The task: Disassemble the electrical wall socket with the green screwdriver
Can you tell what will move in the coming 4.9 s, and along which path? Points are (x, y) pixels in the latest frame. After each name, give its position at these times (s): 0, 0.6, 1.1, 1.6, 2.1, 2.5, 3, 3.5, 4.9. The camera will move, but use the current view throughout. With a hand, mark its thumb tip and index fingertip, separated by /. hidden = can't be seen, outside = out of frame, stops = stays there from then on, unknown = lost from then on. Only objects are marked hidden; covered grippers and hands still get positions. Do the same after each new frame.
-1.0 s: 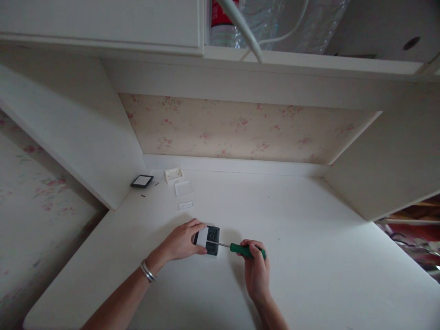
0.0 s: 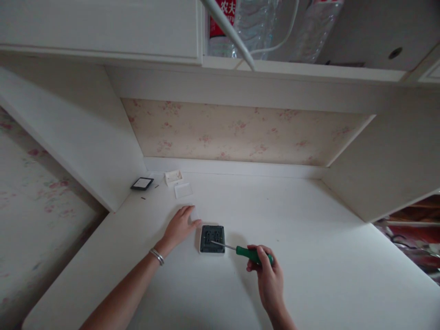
green screwdriver: (243, 251) (244, 254) (242, 255) (242, 253) (242, 250) (254, 238) (235, 229) (226, 227) (224, 217)
white plastic switch cover: hidden hidden hidden (195, 205) (187, 199) (178, 204) stops
left hand: (199, 220)/(196, 207) (197, 205)/(192, 195) (203, 196)/(202, 185) (199, 212)/(199, 205) (185, 196)/(189, 191) (173, 202)/(175, 199) (210, 258)/(208, 224) stops
right hand: (260, 250)/(254, 249) (261, 254)/(254, 252) (260, 255)/(253, 253) (259, 253)/(253, 251) (259, 251)/(255, 249) (274, 231)/(271, 230) (246, 206)/(240, 219) (231, 206)/(230, 220) (215, 204)/(228, 204)

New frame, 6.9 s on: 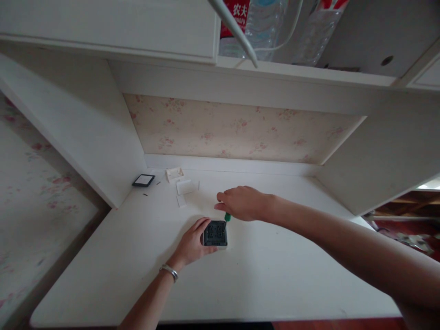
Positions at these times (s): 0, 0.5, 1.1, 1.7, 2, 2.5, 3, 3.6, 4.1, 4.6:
green screwdriver: (228, 216) (228, 216) (228, 216) (228, 222) (227, 224) (227, 222) (222, 215) (212, 224) stops
right hand: (220, 208)/(222, 204) (229, 217)/(221, 212) (222, 209)/(225, 207) (221, 217)/(225, 209) (224, 225)/(224, 211) (224, 221)/(222, 213) (224, 207)/(224, 206) (212, 216)/(213, 216) stops

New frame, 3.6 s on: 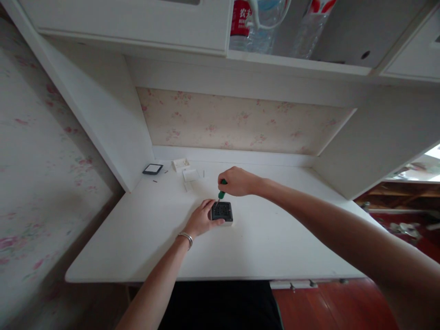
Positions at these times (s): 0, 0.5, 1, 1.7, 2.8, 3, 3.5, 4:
right hand: (222, 186)/(222, 188) (220, 187)/(222, 188) (221, 185)/(224, 189) (220, 192)/(225, 189) (211, 192)/(213, 185) (218, 190)/(214, 186) (214, 192)/(216, 189) (220, 193)/(215, 191)

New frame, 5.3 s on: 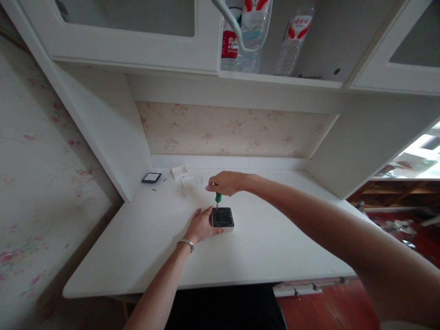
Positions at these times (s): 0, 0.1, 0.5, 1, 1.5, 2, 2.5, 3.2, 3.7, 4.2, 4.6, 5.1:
green screwdriver: (218, 196) (218, 196) (219, 198) (216, 197) (218, 197) (217, 197) (218, 197) (218, 196) (237, 184) (245, 218) (241, 220) (235, 211)
black socket plate: (222, 217) (223, 217) (223, 217) (222, 217) (223, 217) (223, 217) (223, 217) (219, 214) (216, 211) stops
right hand: (212, 191)/(213, 190) (214, 191)/(209, 190) (216, 195)/(207, 190) (213, 192)/(211, 191) (218, 198)/(207, 189) (216, 195)/(213, 192) (214, 193)/(214, 189) (223, 192)/(215, 190) (244, 185)/(244, 180) (248, 226)/(248, 220) (239, 229)/(241, 224) (245, 217)/(242, 218)

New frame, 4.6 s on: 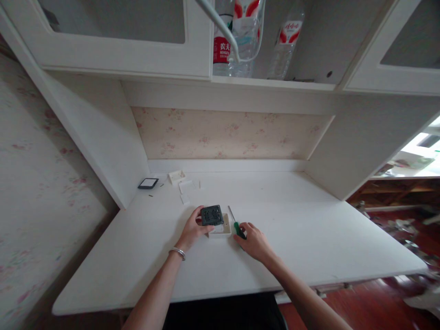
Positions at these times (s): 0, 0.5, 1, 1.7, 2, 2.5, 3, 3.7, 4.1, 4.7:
green screwdriver: (237, 226) (232, 216) stops
left hand: (213, 227)/(204, 207) (213, 227)/(203, 206) (211, 228)/(202, 207) (204, 220)/(201, 206) stops
right hand: (236, 235)/(238, 230) (242, 222)/(240, 224) (220, 214)/(217, 212) (219, 217)/(218, 214) (220, 216)/(219, 213) (219, 216)/(219, 212) (218, 217)/(218, 213) (217, 219)/(216, 213) stops

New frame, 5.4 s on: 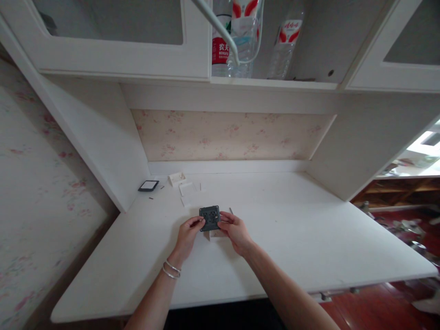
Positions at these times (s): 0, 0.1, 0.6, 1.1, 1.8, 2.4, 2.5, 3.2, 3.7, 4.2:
black socket plate: (210, 218) (209, 217) (209, 219) (211, 218) (209, 217) (213, 210) (213, 207) (216, 185) (204, 177) (197, 174)
small screw: hidden hidden hidden hidden hidden (206, 205) (204, 202) (192, 189) stops
left hand: (204, 221)/(204, 217) (204, 221)/(203, 217) (205, 221)/(203, 224) (207, 222)/(207, 219) (214, 220)/(215, 218) (207, 207)/(209, 207) (205, 203)/(206, 204) (193, 201)/(197, 198) (188, 215)/(188, 208) (188, 214)/(189, 207)
right hand: (218, 223)/(219, 213) (219, 223)/(219, 213) (219, 225)/(219, 215) (220, 224)/(221, 215) (217, 224)/(218, 215) (219, 215)/(218, 208) (220, 212)/(220, 205) (221, 185)/(222, 184) (208, 173)/(209, 173) (203, 174)/(203, 175)

